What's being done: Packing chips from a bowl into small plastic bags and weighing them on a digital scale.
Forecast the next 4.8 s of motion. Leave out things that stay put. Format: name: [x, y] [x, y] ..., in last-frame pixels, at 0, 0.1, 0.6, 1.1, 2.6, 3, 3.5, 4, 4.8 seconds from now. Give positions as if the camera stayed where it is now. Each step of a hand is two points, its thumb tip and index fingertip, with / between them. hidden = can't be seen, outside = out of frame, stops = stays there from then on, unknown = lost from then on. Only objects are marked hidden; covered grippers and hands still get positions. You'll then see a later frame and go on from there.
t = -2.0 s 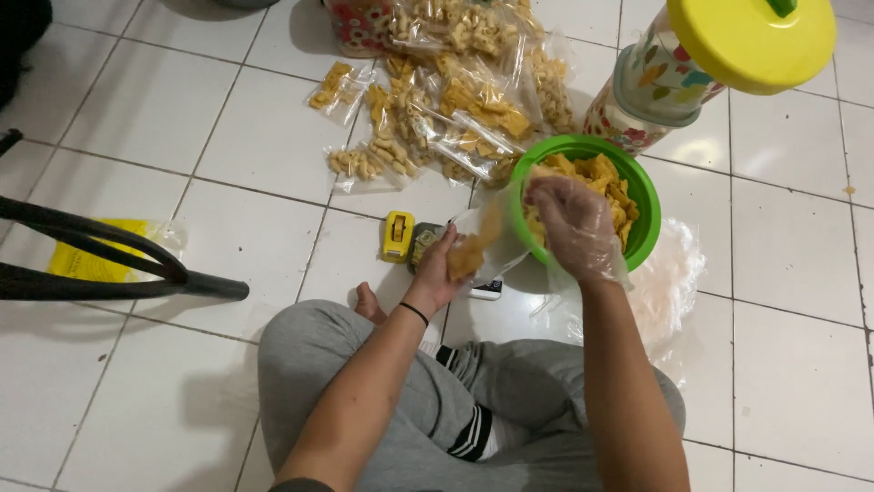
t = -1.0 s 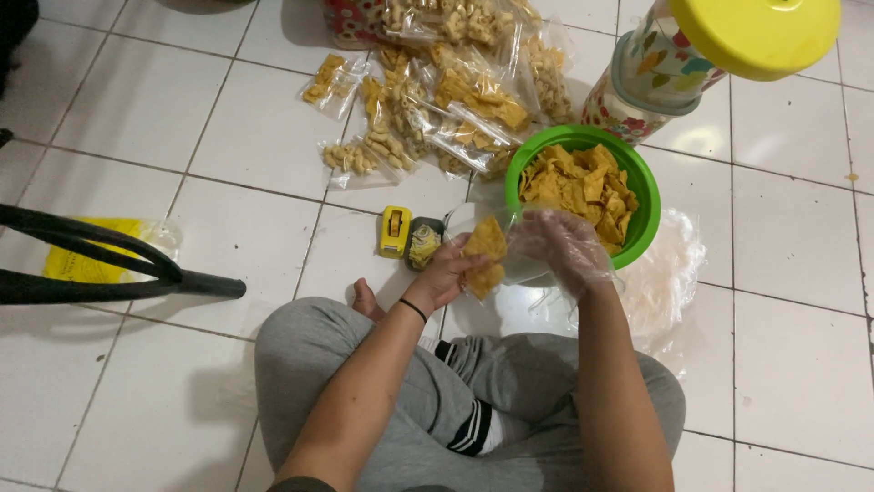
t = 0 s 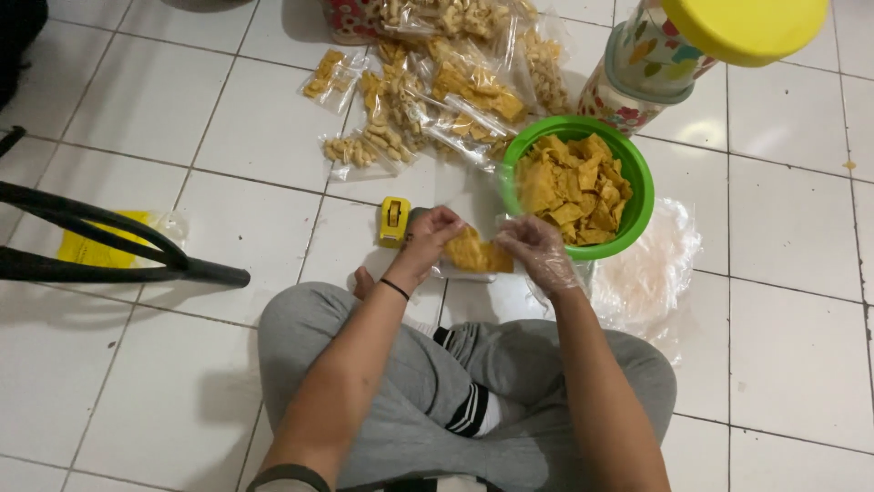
small clear plastic bag of chips: [478, 243] [477, 246] [469, 233] [451, 199] [465, 211] [465, 211] [465, 211] [466, 214] [458, 236]
left hand: [468, 222]/[463, 220] [477, 229]/[469, 217] [455, 213]/[453, 213] [430, 195]/[429, 192] [433, 192]/[412, 173] [426, 189]/[421, 185] [431, 195]/[427, 191] [439, 203]/[434, 201] [435, 207]/[421, 215]
right hand: [493, 241]/[498, 230] [493, 244]/[496, 234] [492, 218]/[488, 212] [487, 258]/[497, 229] [485, 263]/[491, 243] [497, 253]/[505, 241] [499, 239]/[506, 239] [492, 232]/[506, 225] [473, 237]/[480, 236]

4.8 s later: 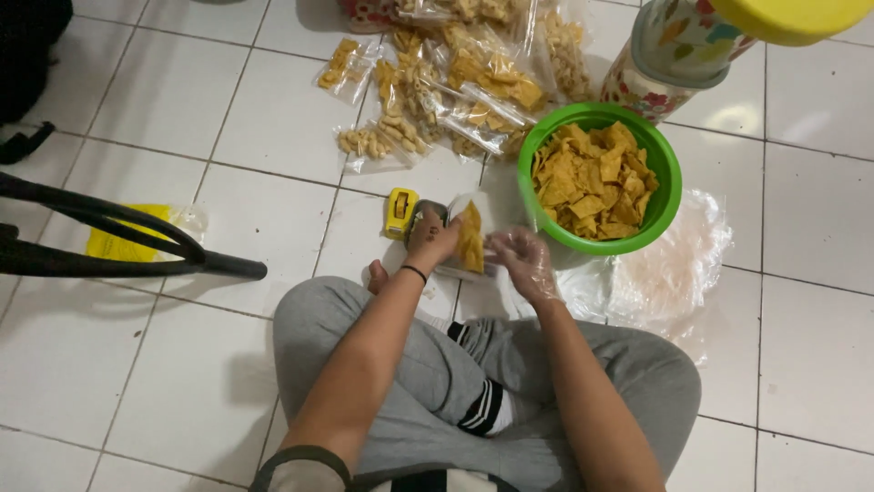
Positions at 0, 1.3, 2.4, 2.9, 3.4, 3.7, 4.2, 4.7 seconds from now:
small clear plastic bag of chips: [472, 235] [486, 231] [494, 242] [488, 212] [478, 198] [482, 198] [495, 199] [499, 205]
yellow chip: hidden hidden hidden hidden hidden hidden [562, 189] [502, 217]
left hand: [448, 206]/[435, 214] [482, 200]/[473, 191] [492, 207]/[478, 200] [449, 189]/[461, 196] [445, 179]/[457, 194] [450, 182]/[459, 193] [453, 184]/[464, 188] [452, 181]/[469, 188]
right hand: [488, 238]/[495, 236] [514, 257]/[514, 247] [490, 267]/[495, 250] [592, 200]/[599, 205] [556, 221]/[587, 203] [593, 207]/[594, 208] [574, 185]/[586, 167] [539, 203]/[544, 191]

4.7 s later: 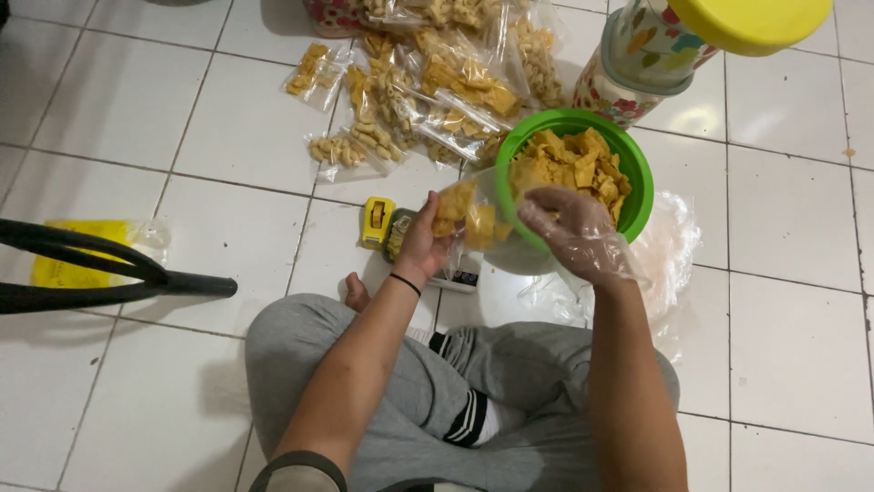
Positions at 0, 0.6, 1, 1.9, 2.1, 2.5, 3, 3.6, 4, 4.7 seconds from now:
small clear plastic bag of chips: [481, 213] [487, 215] [473, 225] [455, 209] [455, 214] [455, 214] [455, 214] [447, 229] [486, 212] [489, 226]
left hand: [433, 189]/[450, 195] [450, 209]/[451, 203] [439, 208]/[433, 208] [441, 233]/[438, 224] [402, 230]/[398, 228] [423, 219]/[420, 217] [424, 224]/[422, 222] [422, 227]/[416, 221] [465, 203]/[468, 207] [467, 223]/[466, 199]
right hand: [521, 212]/[525, 200] [543, 192]/[543, 195] [517, 210]/[520, 202] [499, 258]/[495, 255] [500, 278]/[497, 269] [494, 289]/[488, 278] [499, 260]/[501, 252] [468, 231]/[472, 231] [498, 243]/[505, 236] [563, 222]/[558, 217]

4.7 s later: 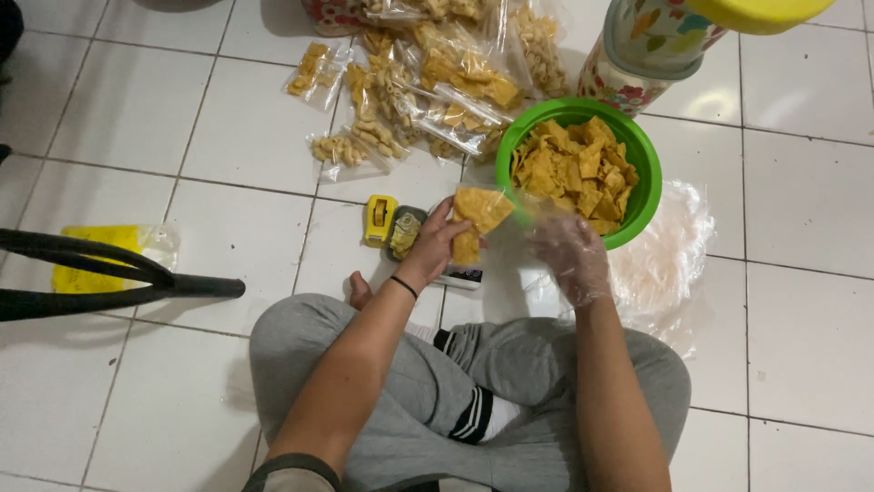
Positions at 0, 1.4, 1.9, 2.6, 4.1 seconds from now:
small clear plastic bag of chips: [492, 224] [473, 226] [490, 233] [477, 234] [465, 227]
left hand: [470, 222]/[469, 197] [447, 218]/[450, 205] [461, 227]/[462, 202] [451, 223]/[454, 209] [433, 210]/[454, 209]
right hand: [569, 219]/[563, 214] [553, 235]/[550, 232] [561, 240]/[551, 230] [580, 212]/[587, 211] [558, 214]/[557, 186]

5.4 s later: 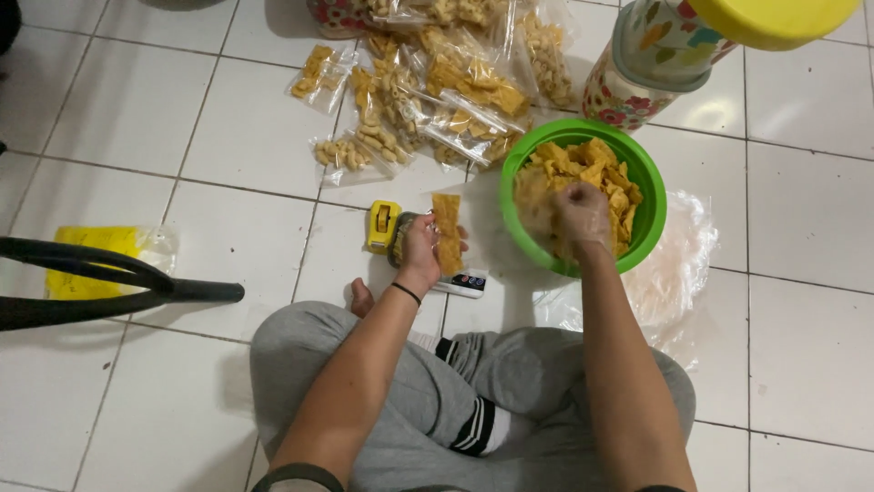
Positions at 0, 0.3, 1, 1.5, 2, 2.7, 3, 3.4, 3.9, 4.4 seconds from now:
small clear plastic bag of chips: [463, 232] [465, 232] [474, 237] [480, 241] [480, 244] [474, 242] [479, 239] [480, 230] [457, 212] [468, 202]
small yellow chip: hidden [550, 217] [526, 227] [509, 224] [497, 236] hidden hidden hidden hidden hidden
left hand: [429, 212]/[451, 216] [432, 214]/[452, 215] [443, 219]/[457, 220] [460, 222]/[466, 221] [484, 214]/[458, 212] [468, 213]/[468, 215] [450, 205]/[454, 204] [441, 202]/[448, 211] [426, 215]/[426, 218] [435, 215]/[429, 210]
right hand: [555, 193]/[556, 199] [573, 214]/[559, 206] [529, 247]/[524, 226] [513, 228]/[518, 209] [507, 235]/[518, 223] [500, 230]/[491, 226] [523, 222]/[507, 231] [516, 223]/[500, 191] [496, 196]/[486, 172] [512, 263]/[511, 261]

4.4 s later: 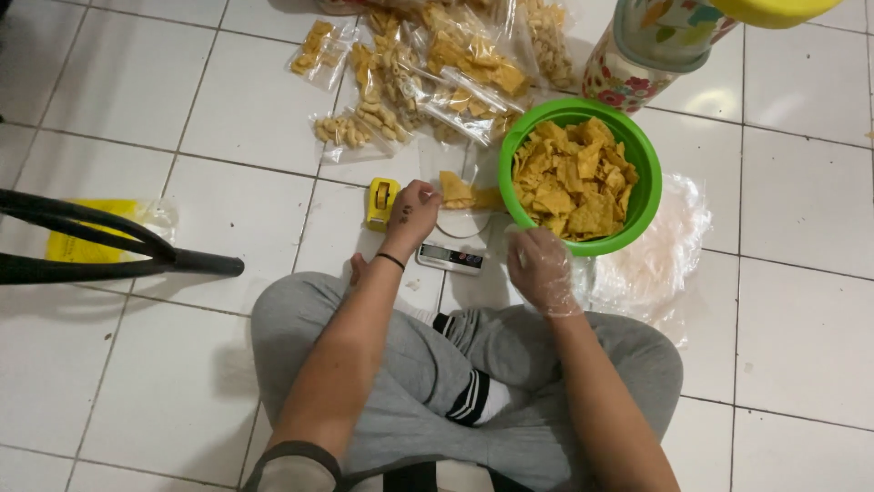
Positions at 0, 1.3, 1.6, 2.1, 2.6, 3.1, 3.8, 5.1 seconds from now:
small clear plastic bag of chips: [468, 183] [456, 187] [457, 190] [466, 222] [493, 223] [501, 224] [532, 213] [488, 212]
left hand: [436, 196]/[430, 191] [430, 193]/[428, 194] [433, 195]/[427, 196] [467, 191]/[439, 183] [479, 205]/[474, 208] [492, 212]/[485, 208] [531, 210]/[529, 202] [458, 194]/[457, 200]
right hand: [511, 243]/[511, 241] [470, 213]/[488, 213] [481, 214]/[489, 224] [493, 224]/[493, 220] [508, 245]/[519, 237] [518, 233]/[523, 238] [552, 223]/[559, 230] [509, 257]/[508, 238]

